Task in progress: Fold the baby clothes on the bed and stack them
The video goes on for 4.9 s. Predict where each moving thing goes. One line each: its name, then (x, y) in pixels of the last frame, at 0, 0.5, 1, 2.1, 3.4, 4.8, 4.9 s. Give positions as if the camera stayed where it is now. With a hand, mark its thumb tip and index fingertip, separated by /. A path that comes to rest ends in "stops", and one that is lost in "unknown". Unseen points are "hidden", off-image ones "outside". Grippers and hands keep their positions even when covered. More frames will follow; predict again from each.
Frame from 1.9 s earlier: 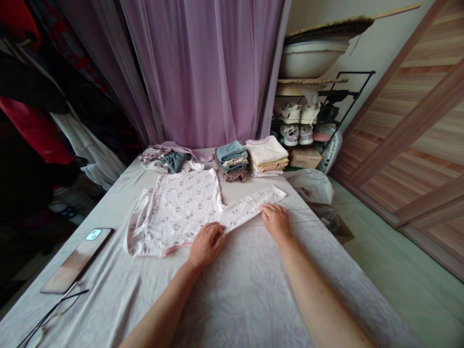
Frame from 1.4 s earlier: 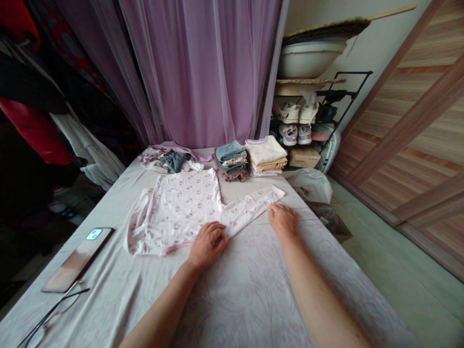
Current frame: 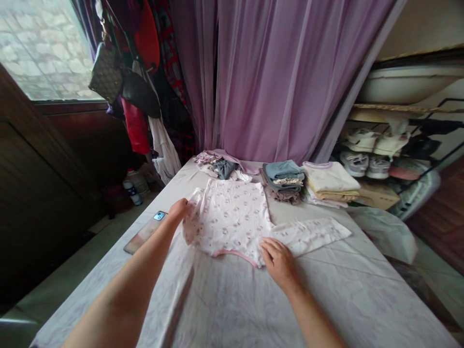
left hand: (190, 206)/(188, 208) (166, 209)/(163, 198) (192, 221)/(195, 217) (214, 259)/(217, 253) (216, 221)/(213, 210) (211, 217)/(206, 208) (211, 217)/(206, 208)
right hand: (265, 248)/(258, 245) (265, 249)/(259, 245) (265, 249)/(258, 245) (260, 266)/(256, 258) (259, 261)/(257, 262) (212, 182)/(212, 183) (211, 182)/(212, 183)

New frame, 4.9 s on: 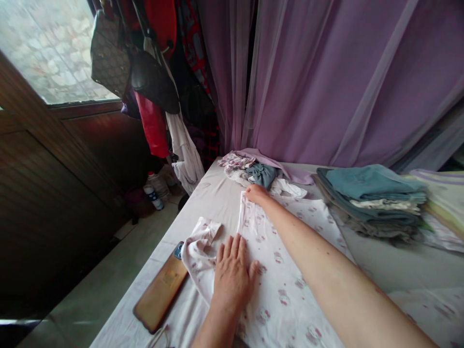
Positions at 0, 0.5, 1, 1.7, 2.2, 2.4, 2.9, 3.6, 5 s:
small crumpled white garment: (289, 189) (289, 189) (289, 189) (289, 189) (290, 186) (291, 186) (291, 179) stops
right hand: (245, 195)/(245, 195) (244, 190)/(244, 187) (246, 211)/(244, 200) (263, 211)/(263, 200) (271, 192)/(273, 191) (273, 190)/(277, 187) (278, 186)/(273, 183) (271, 208)/(271, 197) (331, 258)/(328, 240)

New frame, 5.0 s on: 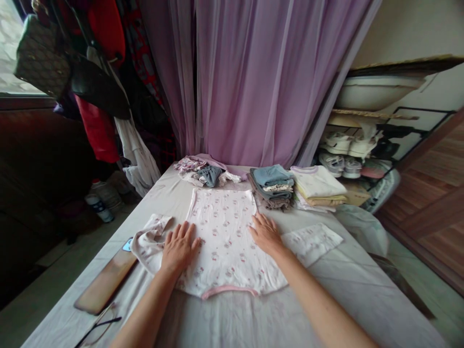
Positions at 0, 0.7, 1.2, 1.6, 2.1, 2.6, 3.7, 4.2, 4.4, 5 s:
left hand: (198, 238)/(194, 226) (218, 280)/(219, 259) (210, 301)/(212, 297) (209, 292)/(212, 290) (219, 298)/(219, 269) (228, 282)/(230, 274) (260, 212)/(261, 218) (237, 201)/(237, 204) (219, 203)/(224, 201) (234, 198)/(228, 192)
right hand: (251, 227)/(251, 217) (243, 290)/(237, 266) (259, 294)/(252, 294) (260, 293)/(257, 297) (255, 302)/(246, 277) (301, 254)/(295, 243) (330, 227)/(323, 229) (251, 225)/(246, 230) (221, 237)/(217, 231) (260, 279)/(257, 258)

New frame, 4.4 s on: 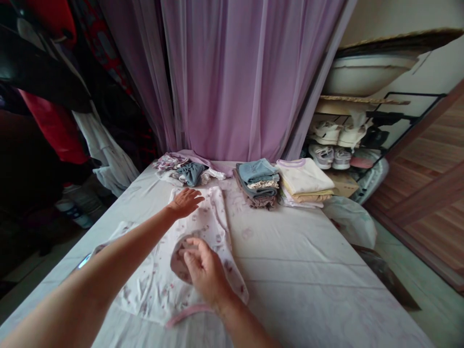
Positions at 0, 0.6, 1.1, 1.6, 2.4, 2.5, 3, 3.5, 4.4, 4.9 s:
left hand: (197, 206)/(204, 202) (215, 198)/(209, 191) (210, 199)/(208, 188) (180, 246)/(186, 234) (211, 200)/(204, 189) (216, 197)/(207, 184) (209, 195)/(215, 186) (223, 202)/(223, 196) (219, 191)/(213, 192) (223, 189)/(219, 189)
right hand: (187, 251)/(186, 243) (236, 292)/(234, 268) (225, 297)/(218, 277) (245, 297)/(231, 278) (228, 306)/(224, 303) (224, 311)/(224, 305) (221, 314)/(223, 304) (223, 307)/(223, 303) (221, 308)/(226, 305) (220, 305)/(230, 307)

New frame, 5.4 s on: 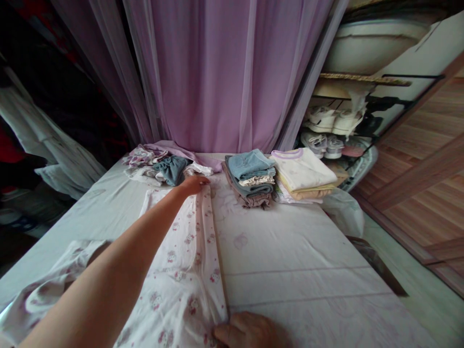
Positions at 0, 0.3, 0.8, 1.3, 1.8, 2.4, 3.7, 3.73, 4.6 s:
pale pink printed long-sleeve baby shirt: (176, 255) (177, 255) (177, 255) (175, 260) (175, 260) (169, 268) (169, 267) (169, 268) (177, 261)
left hand: (200, 188)/(209, 183) (201, 189)/(207, 184) (219, 206)/(211, 191) (216, 209)/(212, 196) (215, 284)/(218, 253) (192, 320)/(198, 278) (69, 267)/(77, 270) (77, 261)/(84, 264) (205, 199)/(203, 206)

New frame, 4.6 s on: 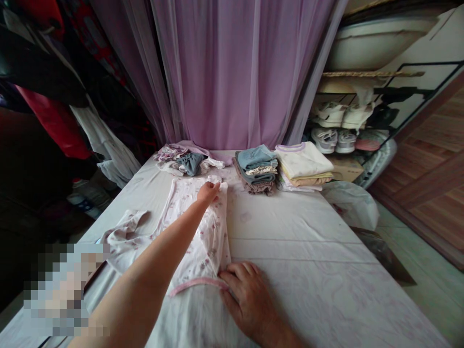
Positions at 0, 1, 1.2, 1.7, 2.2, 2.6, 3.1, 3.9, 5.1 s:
left hand: (218, 184)/(216, 190) (200, 225)/(205, 218) (199, 226)/(205, 223) (204, 226)/(207, 222) (228, 259)/(228, 226) (233, 269)/(231, 227) (231, 267)/(229, 227) (230, 256)/(228, 227) (232, 291)/(239, 263)
right hand: (221, 288)/(218, 279) (225, 185)/(221, 178) (221, 182)/(214, 177) (219, 185)/(214, 181) (205, 192)/(206, 183) (205, 186)/(205, 180) (221, 178)/(221, 174) (231, 279)/(223, 279) (249, 261)/(242, 258)

